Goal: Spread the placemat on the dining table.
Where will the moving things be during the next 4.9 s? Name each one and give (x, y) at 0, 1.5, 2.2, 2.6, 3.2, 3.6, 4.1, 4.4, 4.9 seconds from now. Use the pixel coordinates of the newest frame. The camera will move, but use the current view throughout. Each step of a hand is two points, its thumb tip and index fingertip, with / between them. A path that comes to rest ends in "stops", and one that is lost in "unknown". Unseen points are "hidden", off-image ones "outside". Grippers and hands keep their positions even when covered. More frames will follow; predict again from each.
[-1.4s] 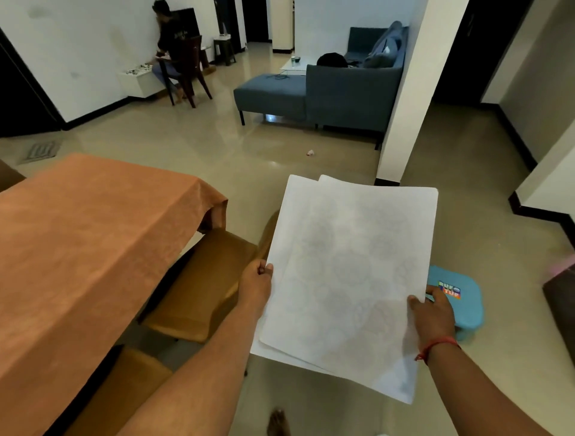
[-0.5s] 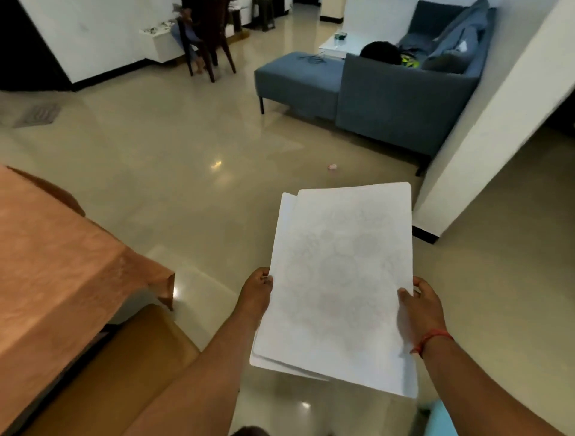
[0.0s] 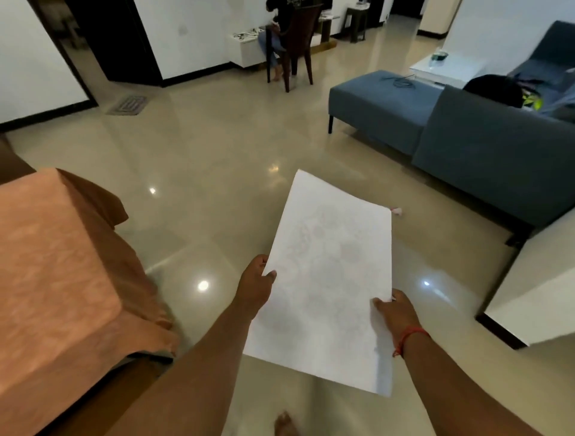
white floral placemat: (328, 283) hidden hidden hidden hidden hidden (17, 375) (3, 363) (3, 363)
left hand: (273, 276)/(276, 266) (6, 222)/outside outside (9, 338)/outside (8, 357)/(8, 359) (7, 366)/(8, 362) (5, 358)/(2, 363) outside outside
right hand: (373, 301)/(379, 295) outside outside outside outside outside outside outside outside

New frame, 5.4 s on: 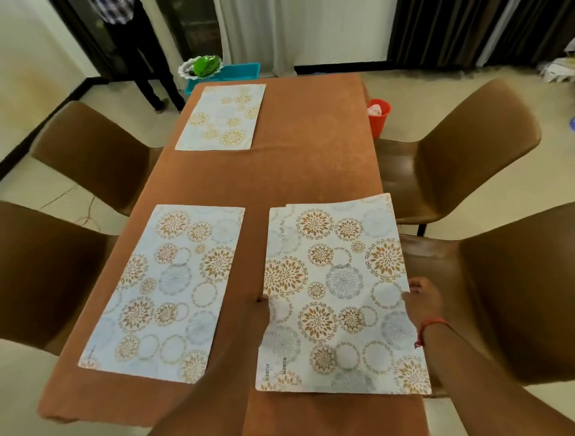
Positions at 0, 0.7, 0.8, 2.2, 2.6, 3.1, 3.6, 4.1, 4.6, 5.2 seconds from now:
white floral placemat: (280, 297) (284, 296) (283, 296) (334, 247) stops
white floral placemat: (343, 292) (355, 291) (353, 293) (473, 331) (547, 360) (382, 314) (438, 293) outside outside outside
left hand: (262, 292)/(262, 302) (230, 311)/(226, 292) (230, 310)/(224, 290) (382, 318)/(387, 317) (452, 357)/(449, 352) (315, 326)/(310, 322) (367, 299)/(369, 296) outside outside outside
right hand: (405, 294)/(402, 285) (415, 295)/(413, 285) (413, 297)/(409, 287) (565, 379)/(572, 360) outside (450, 338)/(451, 323) (519, 343)/(522, 325) outside outside outside

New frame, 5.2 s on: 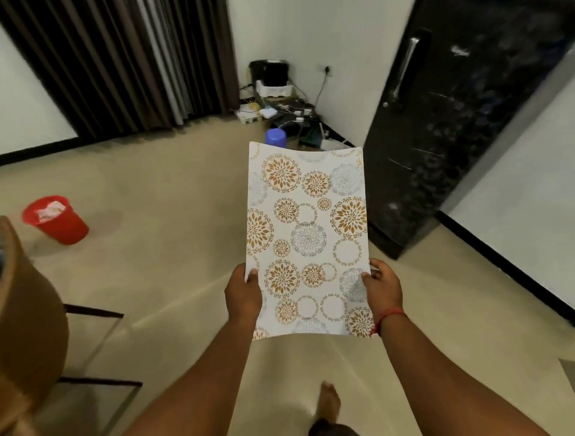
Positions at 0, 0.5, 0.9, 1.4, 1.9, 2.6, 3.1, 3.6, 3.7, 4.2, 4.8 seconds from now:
white floral placemat: (308, 241) (200, 174) (129, 139) (13, 129) outside outside outside outside outside outside outside
left hand: (252, 269)/(257, 268) (161, 197)/(162, 194) (88, 153)/(91, 153) outside outside outside outside outside outside outside outside
right hand: (364, 275)/(363, 261) (247, 173)/(244, 165) (172, 134)/(169, 128) (62, 112)/(56, 110) outside outside outside outside outside outside outside

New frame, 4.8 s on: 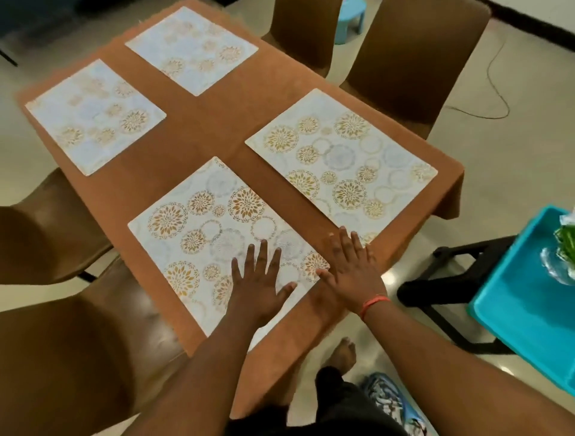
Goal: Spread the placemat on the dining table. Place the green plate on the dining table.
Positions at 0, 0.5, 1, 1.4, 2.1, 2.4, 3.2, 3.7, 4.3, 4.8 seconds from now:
green leaf-shaped plate: (567, 245) (567, 245) (567, 245) (567, 245) outside outside outside (488, 199) (333, 186) (330, 176)
left hand: (292, 282)/(276, 248) (366, 262)/(353, 226) (515, 257)/(515, 220) outside/(567, 218) outside outside/(572, 228) (569, 224)/(571, 222) (487, 189)/(482, 187) (326, 189)/(312, 189) (275, 214)/(278, 225)
right hand: (318, 267)/(334, 233) (404, 257)/(427, 226) outside outside outside outside outside (539, 178)/(538, 162) (356, 183)/(361, 181) (350, 154)/(351, 164)

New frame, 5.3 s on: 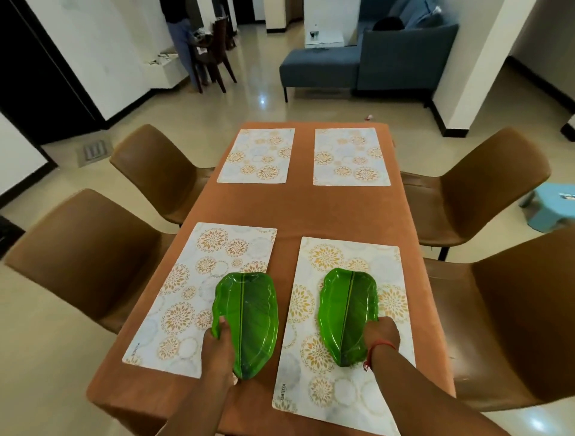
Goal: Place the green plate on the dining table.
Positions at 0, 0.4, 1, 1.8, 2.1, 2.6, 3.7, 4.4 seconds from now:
green leaf-shaped plate: (245, 321) (243, 322) (198, 291) (206, 300) (212, 297) (214, 284) stops
green leaf-shaped plate: hidden hidden hidden (135, 303) (119, 316) (116, 328) outside outside
left hand: (220, 315)/(220, 323) (206, 317)/(213, 319) (173, 285)/(174, 285) (108, 299)/(117, 305) (88, 313)/(98, 317) (78, 327)/(93, 331) outside outside
right hand: (372, 328)/(370, 328) (333, 299)/(337, 299) (211, 304)/(217, 301) (221, 306)/(223, 301) (224, 302)/(229, 297) (182, 296)/(186, 298) outside outside

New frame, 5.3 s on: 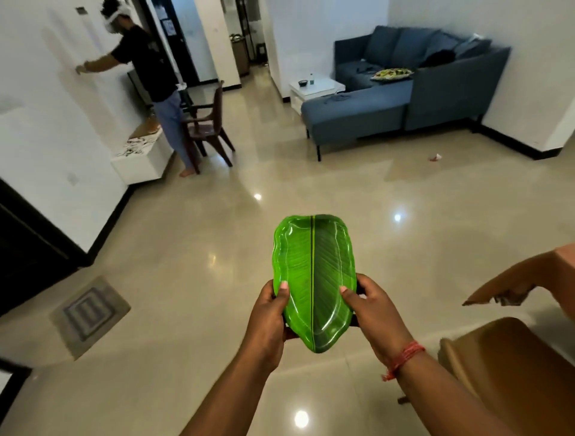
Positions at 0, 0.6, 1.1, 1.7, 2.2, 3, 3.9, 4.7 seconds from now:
green leaf-shaped plate: (314, 280) (403, 161) (524, 141) outside outside outside outside outside
green leaf-shaped plate: hidden hidden (514, 124) outside outside outside outside outside
left hand: (286, 284)/(296, 278) (386, 166)/(389, 166) (505, 144)/(507, 149) outside outside outside outside outside
right hand: (343, 286)/(338, 277) (418, 179)/(420, 172) (529, 165)/(533, 160) outside outside outside outside outside

